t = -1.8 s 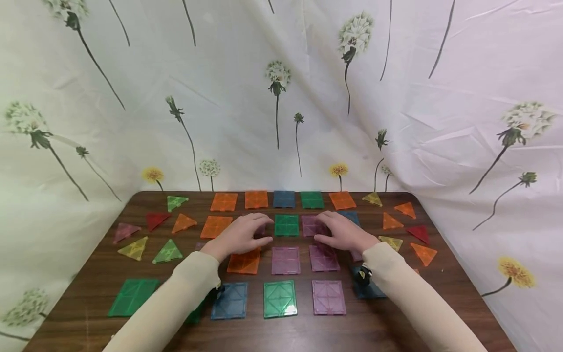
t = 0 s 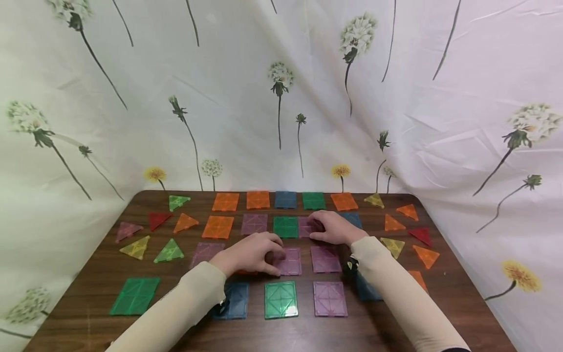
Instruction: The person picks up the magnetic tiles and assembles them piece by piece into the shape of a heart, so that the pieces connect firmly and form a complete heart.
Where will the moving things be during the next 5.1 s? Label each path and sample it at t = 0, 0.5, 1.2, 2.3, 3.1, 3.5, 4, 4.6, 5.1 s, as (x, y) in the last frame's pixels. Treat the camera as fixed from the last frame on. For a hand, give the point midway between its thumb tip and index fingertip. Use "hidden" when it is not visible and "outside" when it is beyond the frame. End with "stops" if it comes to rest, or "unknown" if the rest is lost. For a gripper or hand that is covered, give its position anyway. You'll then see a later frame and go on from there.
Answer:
purple square tile: (288, 261) (288, 258) (287, 250) stops
purple square tile: (325, 259) (325, 259) (325, 259) (313, 250) stops
orange square tile: (258, 199) (258, 199) (258, 199) (258, 199) (258, 199) (258, 199) (260, 199) (260, 198) (279, 206)
left hand: (272, 264) (272, 262) (269, 256) (270, 255) (257, 219) (249, 200) (250, 197) (251, 195) (270, 205)
right hand: (297, 227) (297, 228) (297, 227) (305, 255) (300, 238) stops

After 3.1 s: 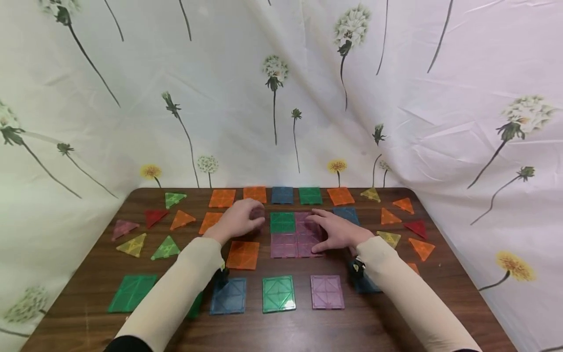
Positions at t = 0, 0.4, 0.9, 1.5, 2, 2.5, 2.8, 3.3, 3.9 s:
orange square tile: (254, 195) (254, 195) (257, 196) (257, 194) (276, 202) (281, 204) stops
left hand: (254, 215) (246, 196) (247, 193) (247, 192) (267, 201) (272, 202) (272, 202) (271, 203) (272, 198)
right hand: (297, 233) (297, 234) (297, 235) (296, 235) (295, 233) (295, 232) (299, 206) (294, 194) (296, 191)

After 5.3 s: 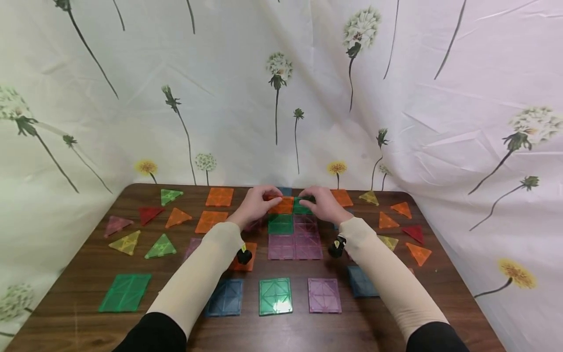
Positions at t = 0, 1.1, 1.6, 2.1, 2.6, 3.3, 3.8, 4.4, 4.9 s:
purple square tile: hidden (251, 220) (251, 219) (251, 213) (258, 217) (267, 216) stops
left hand: (271, 198) (246, 219) (244, 218) (243, 207) (251, 208) (258, 209) (261, 206) stops
right hand: (288, 201) (290, 202) (290, 202) (290, 203) (289, 202) (289, 203) (289, 203) (299, 197) (323, 211)

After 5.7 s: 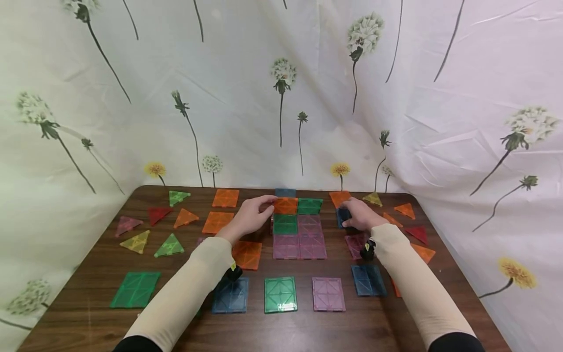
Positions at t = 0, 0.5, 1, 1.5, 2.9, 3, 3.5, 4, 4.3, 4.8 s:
blue square tile: (346, 217) (343, 213) (342, 212) (324, 218) stops
left hand: (265, 203) (265, 201) (265, 202) (264, 201) (259, 194) (257, 192) (230, 192) (224, 191) (225, 191) (224, 183)
right hand: (329, 216) (329, 213) (327, 206) (315, 212) (308, 212) stops

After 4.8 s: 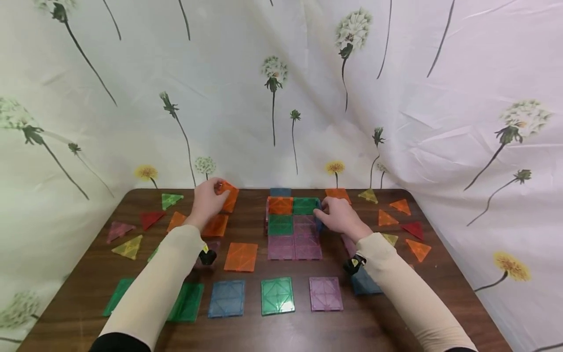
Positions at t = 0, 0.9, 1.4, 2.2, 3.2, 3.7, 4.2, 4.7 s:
orange square tile: (226, 197) (268, 240) stops
orange square tile: (338, 195) (338, 195) (338, 195) (338, 195) (336, 199) (340, 197) (343, 214) (335, 242)
left hand: (217, 185) (254, 231) (254, 233) (260, 223) stops
right hand: (305, 211) (306, 212) (305, 214) (326, 198) (325, 199) (329, 203) (332, 215) (324, 240)

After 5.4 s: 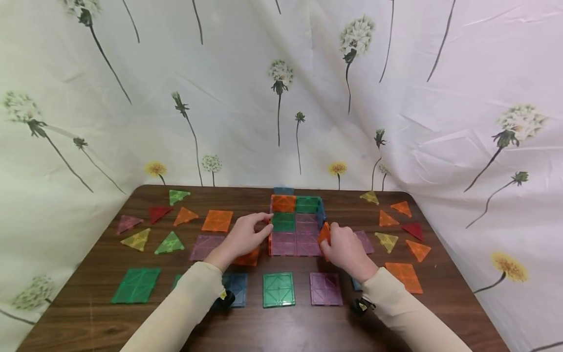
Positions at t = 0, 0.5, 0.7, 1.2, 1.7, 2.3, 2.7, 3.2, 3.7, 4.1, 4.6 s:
orange square tile: (217, 221) (217, 221) (217, 221) (219, 220) (221, 220) (225, 217) (266, 215) (298, 238) (291, 246) stops
purple square tile: (325, 288) (325, 288) (325, 288) (325, 288) (325, 288) (325, 288) (325, 289) (329, 284) (327, 245) (314, 244) (313, 247)
left hand: (263, 221) (263, 221) (262, 220) (227, 221) (214, 219) (218, 213) (257, 214) (291, 237) (285, 244) (280, 245) (279, 245)
right hand: (316, 238) (314, 235) (313, 236) (317, 239) (322, 244) (320, 266) (309, 290) (318, 284) (314, 246) (301, 240) (303, 243)

